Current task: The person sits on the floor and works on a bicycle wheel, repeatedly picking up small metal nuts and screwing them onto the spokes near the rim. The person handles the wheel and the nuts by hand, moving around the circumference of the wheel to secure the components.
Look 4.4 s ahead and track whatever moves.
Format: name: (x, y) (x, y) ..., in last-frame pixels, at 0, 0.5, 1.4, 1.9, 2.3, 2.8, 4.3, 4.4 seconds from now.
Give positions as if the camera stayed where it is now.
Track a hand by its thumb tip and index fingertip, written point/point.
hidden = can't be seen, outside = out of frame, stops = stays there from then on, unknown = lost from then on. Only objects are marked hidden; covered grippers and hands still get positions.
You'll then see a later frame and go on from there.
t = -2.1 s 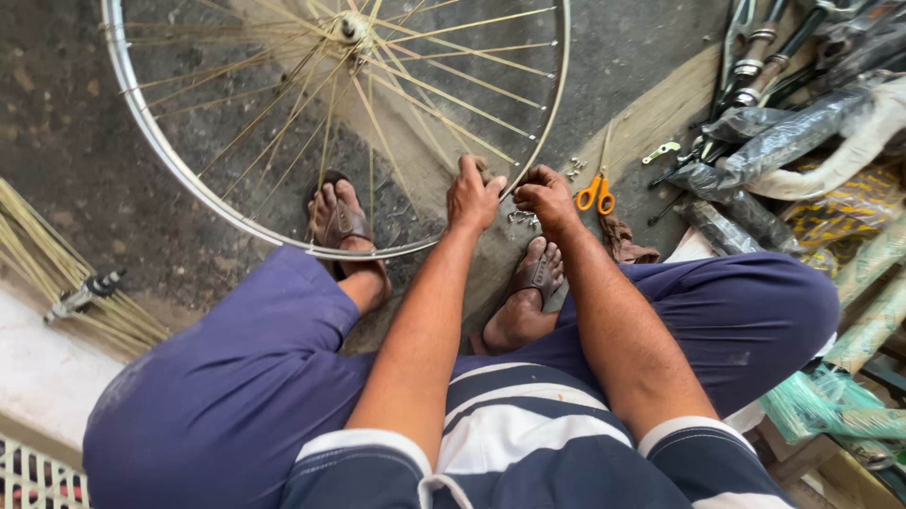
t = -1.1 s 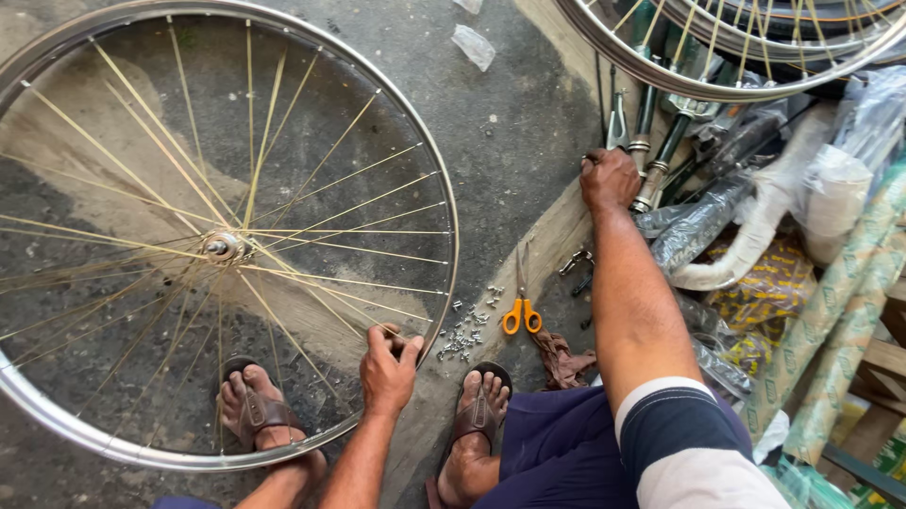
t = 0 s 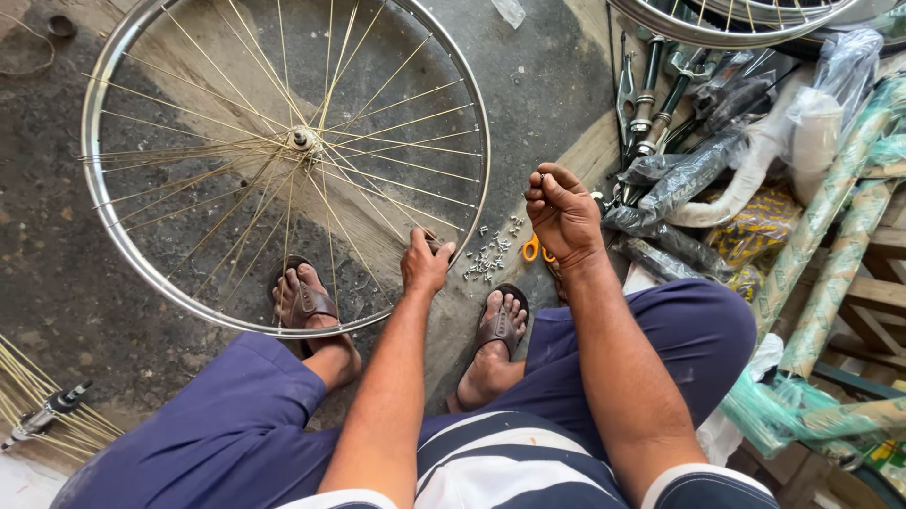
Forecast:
silver bicycle wheel with gold spokes: (300, 140) (314, 139) (318, 144) (318, 134) (321, 154) (318, 152) stops
small metal spoke nut: (545, 174) (521, 192) (515, 197) (484, 247) (480, 270) (475, 268) stops
left hand: (450, 246)/(429, 236) (460, 247)/(442, 235) (439, 224)/(426, 235) (335, 194)/(327, 197) (295, 170)/(287, 172) (365, 213)/(364, 214) (282, 154)/(288, 161) (284, 156)/(289, 161)
right hand: (551, 179)/(545, 168) (526, 199)/(526, 187) (522, 195)/(514, 207) (485, 251)/(486, 246) (482, 272)/(482, 267) (474, 267)/(474, 263) (479, 263)/(479, 260) (480, 262)/(479, 259)

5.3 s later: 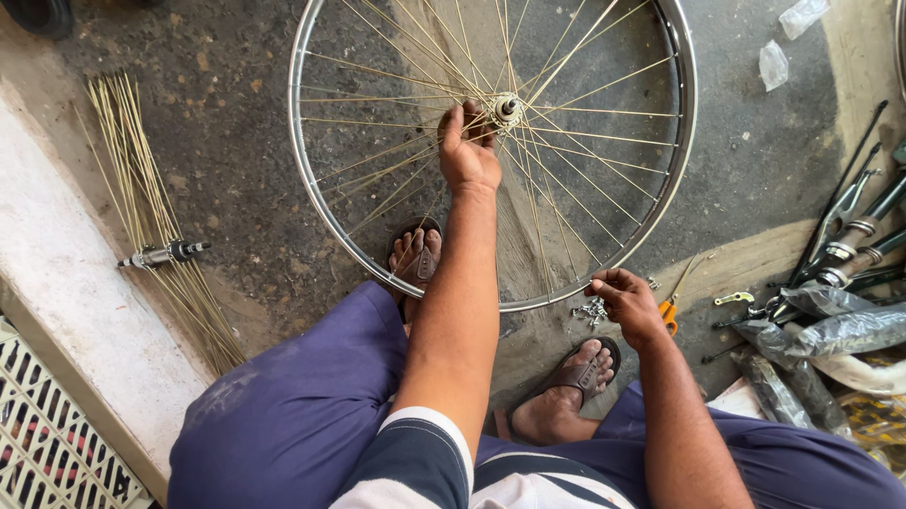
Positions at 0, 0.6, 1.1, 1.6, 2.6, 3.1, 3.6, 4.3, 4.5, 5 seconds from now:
silver bicycle wheel with gold spokes: (507, 109) (507, 105) (512, 112) (477, 143) (468, 162) stops
small metal spoke nut: (593, 283) (592, 277) (613, 269) (613, 277) (574, 285) (574, 281) (575, 282) hidden hidden hidden
left hand: (452, 111)/(454, 108) (539, 221)/(540, 238) (535, 266)/(522, 257) (571, 256)/(558, 251) (567, 259)/(558, 256) (569, 267)/(564, 251) (571, 267)/(553, 250) (568, 265)/(556, 235) (571, 265)/(550, 242) (572, 266)/(550, 245)
right hand: (594, 282)/(592, 280) (593, 275)/(592, 272) (613, 270)/(613, 267) (611, 277)/(616, 273) (572, 284)/(593, 282) (574, 277)/(595, 281) (577, 281)/(588, 286) (584, 306)/(580, 296) (578, 309)/(576, 303) (575, 290)/(576, 286)

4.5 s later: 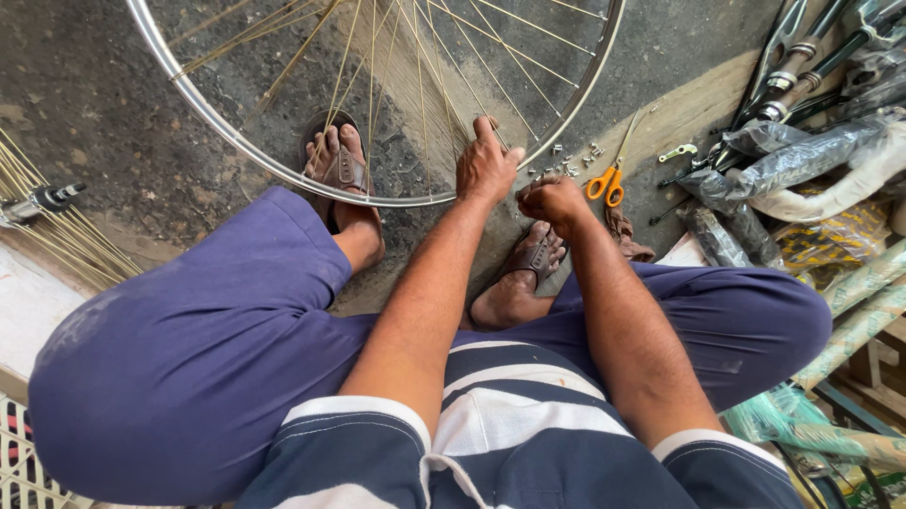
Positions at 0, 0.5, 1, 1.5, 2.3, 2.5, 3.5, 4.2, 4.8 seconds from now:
left hand: (514, 151)/(489, 128) (515, 153)/(489, 131) (514, 151)/(499, 119) (502, 133)/(487, 129) (515, 148)/(503, 134) (509, 143)/(498, 129) (516, 158)/(498, 139) stops
right hand: (526, 200)/(524, 193) (521, 179)/(521, 174) (518, 187)/(520, 178) (521, 175)/(519, 175) (564, 131)/(566, 126) (538, 162)/(538, 153) (516, 175)/(522, 167) (541, 183)/(535, 171) (531, 192)/(552, 173)

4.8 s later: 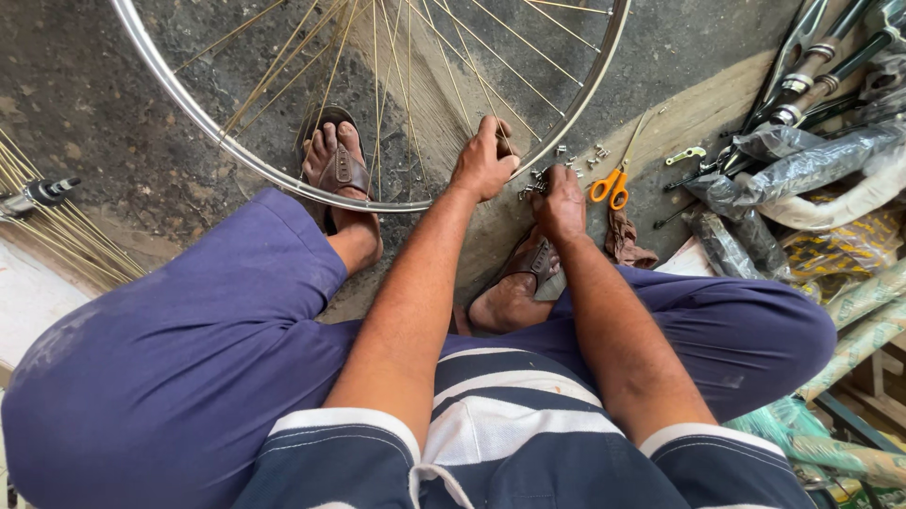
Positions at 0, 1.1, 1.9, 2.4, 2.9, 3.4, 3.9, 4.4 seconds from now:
silver bicycle wheel with gold spokes: (374, 28) outside outside outside outside stops
handful of small metal spoke nuts: (545, 177) (530, 185) (570, 178) (591, 199) (561, 183) stops
left hand: (515, 156)/(505, 128) (443, 61)/(433, 66) (369, 3)/(364, 0) (426, 30)/(413, 31) outside outside outside outside
right hand: (530, 195)/(551, 175) (525, 199)/(527, 191) (566, 172)/(575, 169) (581, 203)/(586, 193) (536, 190)/(544, 184) stops

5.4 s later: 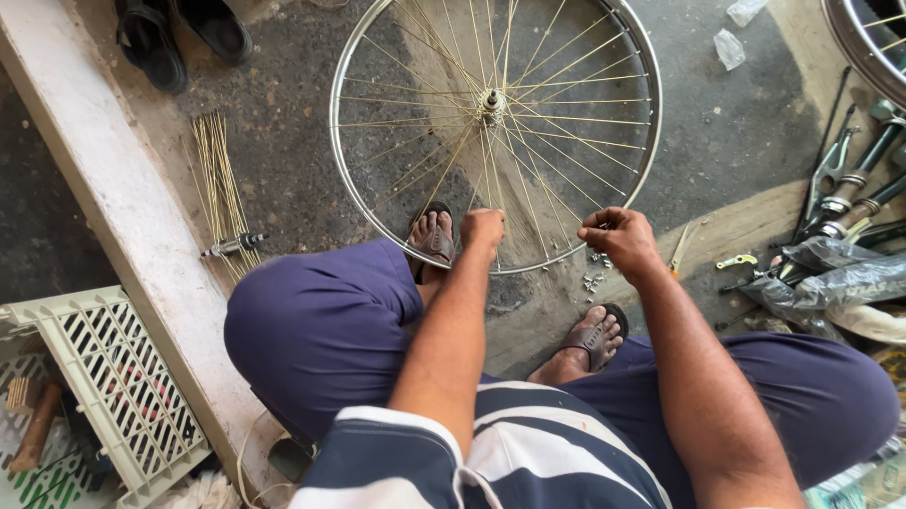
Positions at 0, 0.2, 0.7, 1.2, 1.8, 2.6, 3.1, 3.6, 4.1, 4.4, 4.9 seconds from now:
silver bicycle wheel with gold spokes: (491, 103) (487, 101) (482, 102) (505, 107) (508, 131) (506, 139) stops
handful of small metal spoke nuts: (600, 226) (602, 225) (601, 226) (610, 251) (606, 277) (607, 274) (606, 267) (606, 265) (602, 260) stops
left hand: (497, 211)/(497, 217) (501, 205)/(499, 209) (509, 234)/(502, 230) (568, 246)/(556, 232) (583, 248)/(571, 241) (584, 247)/(573, 242) (584, 248)/(574, 243) (582, 250)/(574, 242) (586, 250)/(575, 232) stops
right hand: (581, 231)/(585, 227) (582, 231)/(585, 227) (585, 230)/(589, 222) (600, 252)/(598, 245) (602, 276)/(600, 270) (592, 275)/(599, 273) (592, 270)/(608, 261) (590, 265)/(603, 258) (582, 264)/(588, 257) stops

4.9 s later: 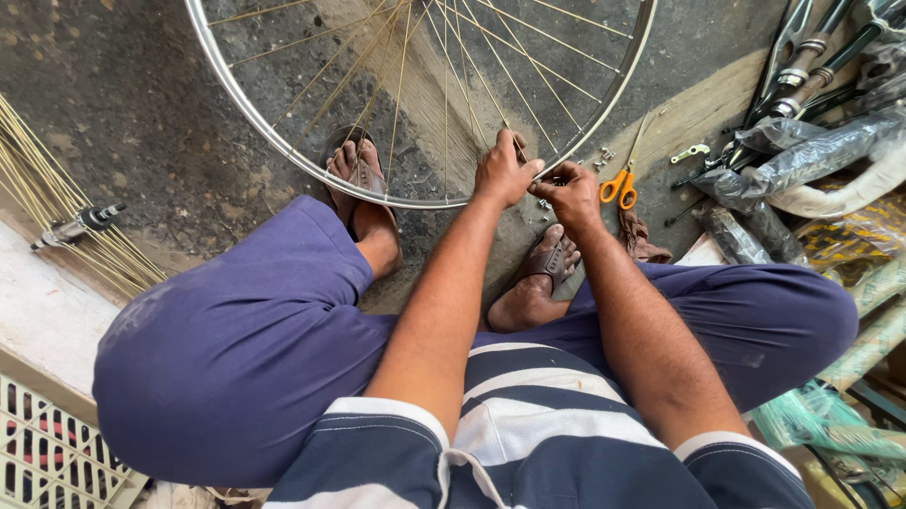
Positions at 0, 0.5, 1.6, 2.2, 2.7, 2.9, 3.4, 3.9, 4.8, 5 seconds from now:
silver bicycle wheel with gold spokes: (422, 14) (419, 18) (421, 32) (416, 26) (414, 26) (413, 24) (419, 15) (437, 12) (437, 40) (443, 40)
handful of small metal spoke nuts: (556, 180) (553, 178) (554, 172) (553, 172) (552, 174) (549, 175) (546, 180) (535, 189) (535, 197) (541, 188)
left hand: (535, 163)/(519, 142) (535, 164)/(517, 147) (536, 154)/(515, 141) (533, 149)/(518, 144) (531, 154)/(518, 140) (521, 139)/(502, 138) (474, 138)/(468, 138) (502, 171)/(498, 161) (518, 150)/(509, 140) (526, 144)/(518, 137)
right hand: (533, 185)/(542, 180) (531, 186)/(541, 180) (533, 179)/(543, 173) (532, 179)/(542, 172) (533, 184)/(540, 175) (539, 180)/(535, 172) (544, 175)/(541, 169) (535, 177)/(528, 179) stops

